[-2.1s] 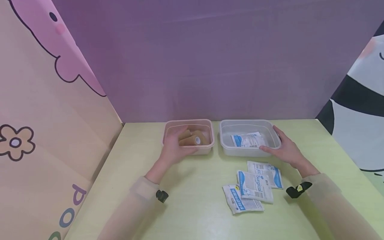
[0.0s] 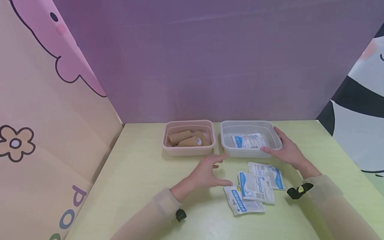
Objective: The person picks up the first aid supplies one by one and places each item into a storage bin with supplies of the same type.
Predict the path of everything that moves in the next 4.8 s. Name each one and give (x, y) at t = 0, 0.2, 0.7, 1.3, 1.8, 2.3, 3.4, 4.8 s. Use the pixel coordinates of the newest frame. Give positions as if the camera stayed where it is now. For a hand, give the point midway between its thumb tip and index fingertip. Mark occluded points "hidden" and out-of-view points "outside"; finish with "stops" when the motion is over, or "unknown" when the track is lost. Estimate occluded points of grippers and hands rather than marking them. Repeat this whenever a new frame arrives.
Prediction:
white packet with blue label and yellow dot: (244, 201) (244, 201) (244, 201) (244, 201) (244, 202) (242, 201) (233, 181) (231, 138)
white and blue surgical dressing packet: (257, 187) (257, 187) (257, 187) (257, 187) (257, 187) (257, 187) (251, 182) (253, 196)
left hand: (237, 167) (240, 173) (245, 182) (247, 189) (249, 196) (247, 197) (238, 178) (236, 139)

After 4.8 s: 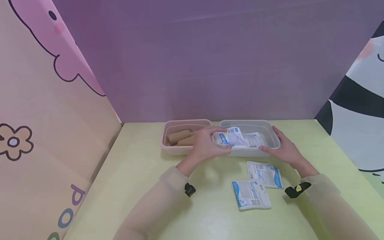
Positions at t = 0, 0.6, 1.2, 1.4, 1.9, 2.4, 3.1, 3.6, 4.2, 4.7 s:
white packet with blue label and yellow dot: (230, 137) (234, 134) (237, 134) (238, 135) (242, 136) (241, 138) stops
left hand: (235, 138) (240, 134) (244, 134) (245, 134) (248, 135) (251, 136) (260, 158) (261, 173) (263, 187) (262, 192)

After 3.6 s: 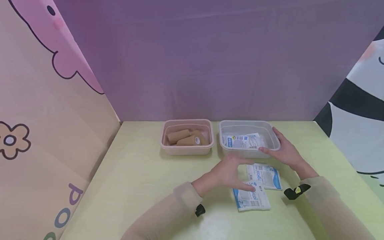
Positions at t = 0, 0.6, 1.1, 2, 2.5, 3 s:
white and blue surgical dressing packet: (251, 195) (251, 195) (251, 195) (251, 196) (249, 181) (249, 168)
left hand: (260, 174) (262, 188) (261, 193) (257, 198) (255, 181) (254, 170)

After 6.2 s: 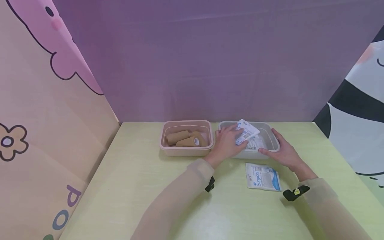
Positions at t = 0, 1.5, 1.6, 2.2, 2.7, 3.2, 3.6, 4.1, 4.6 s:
white and blue surgical dressing packet: (244, 133) (247, 142) (246, 142) (238, 140) stops
left hand: (251, 134) (259, 140) (260, 141) (265, 157) (268, 169) (271, 176) (270, 178) (266, 180) (269, 181)

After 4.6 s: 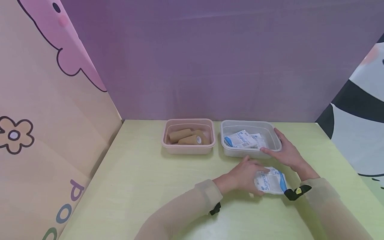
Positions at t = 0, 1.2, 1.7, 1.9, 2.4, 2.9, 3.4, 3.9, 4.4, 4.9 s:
white and blue surgical dressing packet: (269, 181) (262, 163) (255, 145) (253, 141) (252, 136) (249, 135) (246, 134) (244, 134) (244, 135) (245, 138)
left hand: (271, 180) (262, 164) (255, 149) (254, 146) (255, 141) (253, 138) (250, 136) stops

